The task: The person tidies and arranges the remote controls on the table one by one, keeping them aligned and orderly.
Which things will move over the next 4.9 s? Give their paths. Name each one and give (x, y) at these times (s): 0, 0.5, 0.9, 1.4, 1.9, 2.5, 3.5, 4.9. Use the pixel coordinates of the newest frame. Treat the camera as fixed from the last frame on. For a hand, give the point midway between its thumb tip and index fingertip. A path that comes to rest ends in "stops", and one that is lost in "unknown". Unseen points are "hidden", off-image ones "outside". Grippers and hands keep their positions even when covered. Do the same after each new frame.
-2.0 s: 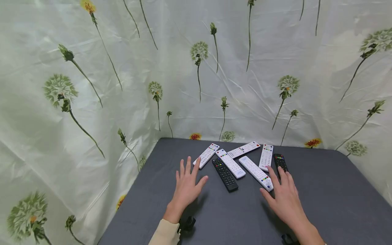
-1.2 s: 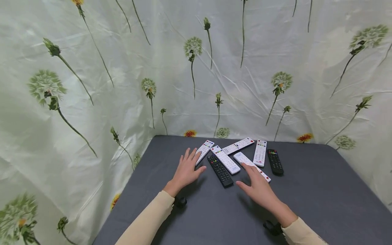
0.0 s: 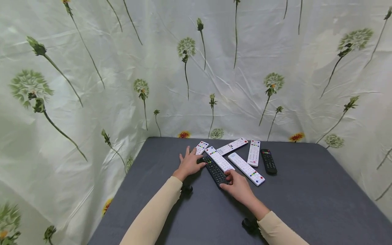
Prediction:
long black remote control: (215, 171) (214, 172) (213, 171) (213, 171) (204, 172) (187, 177) (173, 183) (167, 185)
left hand: (203, 160) (203, 162) (203, 160) (201, 157) (190, 156) (175, 158) (165, 163) (163, 166)
right hand: (221, 181) (219, 182) (220, 182) (219, 182) (210, 184) (192, 189) (176, 195) (165, 197)

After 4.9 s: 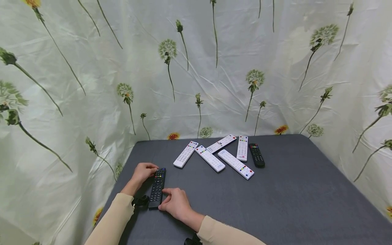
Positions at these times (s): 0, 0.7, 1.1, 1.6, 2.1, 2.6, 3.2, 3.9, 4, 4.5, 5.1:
white remote with gray buttons: (186, 154) (186, 154) (186, 154) (186, 154) (185, 154) (187, 155) (188, 155) (185, 156) (185, 157) (182, 164) (177, 173)
left hand: (154, 170) (153, 169) (155, 160) (169, 153) (175, 156) (178, 160) (179, 162) (179, 159) (178, 158) (172, 154) (168, 154)
right hand: (157, 201) (160, 195) (167, 181) (179, 164) (185, 159) (186, 162) (186, 163) (187, 164) (186, 164) (184, 171) (179, 182)

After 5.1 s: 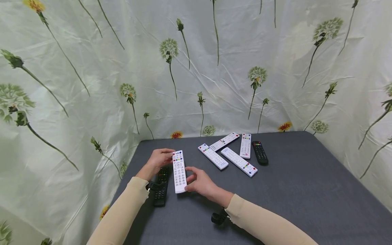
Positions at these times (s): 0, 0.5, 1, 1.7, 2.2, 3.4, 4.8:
white remote with gray buttons: (179, 171) (179, 178) (178, 183) (176, 185) (176, 185) (177, 189) (177, 189)
left hand: (171, 153) (172, 159) (172, 163) (173, 165) (173, 166) (178, 157) (197, 145)
right hand: (182, 180) (182, 186) (180, 190) (178, 191) (178, 192) (189, 175) (220, 161)

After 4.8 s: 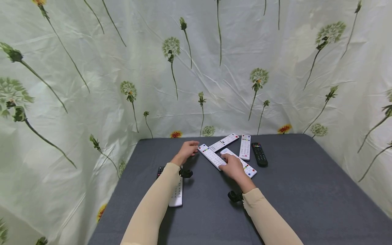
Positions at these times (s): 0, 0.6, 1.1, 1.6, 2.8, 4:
white remote with colored buttons: (213, 157) (212, 157) (212, 158) (211, 159) (208, 158) (202, 173)
left hand: (196, 145) (195, 147) (195, 148) (194, 150) (191, 147) (189, 155)
right hand: (220, 162) (219, 164) (219, 166) (218, 166) (217, 165) (208, 185)

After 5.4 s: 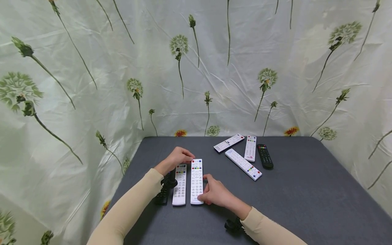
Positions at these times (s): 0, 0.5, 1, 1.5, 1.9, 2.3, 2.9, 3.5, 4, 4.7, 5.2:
left hand: (192, 159) (192, 159) (192, 161) (192, 163) (192, 162) (194, 156) (203, 149) (209, 146) (209, 145) (209, 146) (207, 152)
right hand: (198, 189) (198, 188) (198, 188) (198, 189) (199, 189) (205, 177) (222, 150) (235, 134) (240, 131) (239, 137) (242, 144)

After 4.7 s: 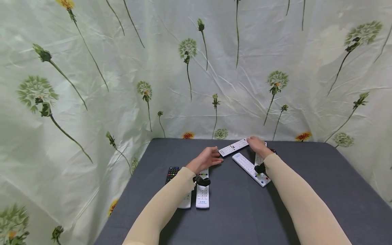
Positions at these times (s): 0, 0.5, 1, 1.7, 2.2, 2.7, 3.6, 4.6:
white remote with dark sides: (234, 147) (231, 150) (230, 149) (229, 146) (229, 151) (226, 162) (220, 179) (220, 185)
left hand: (216, 149) (214, 155) (213, 155) (213, 157) (214, 163) (217, 160) (215, 154) (214, 160)
right hand: (247, 140) (250, 148) (247, 148) (244, 136) (241, 136) (233, 142) (221, 155) (219, 164)

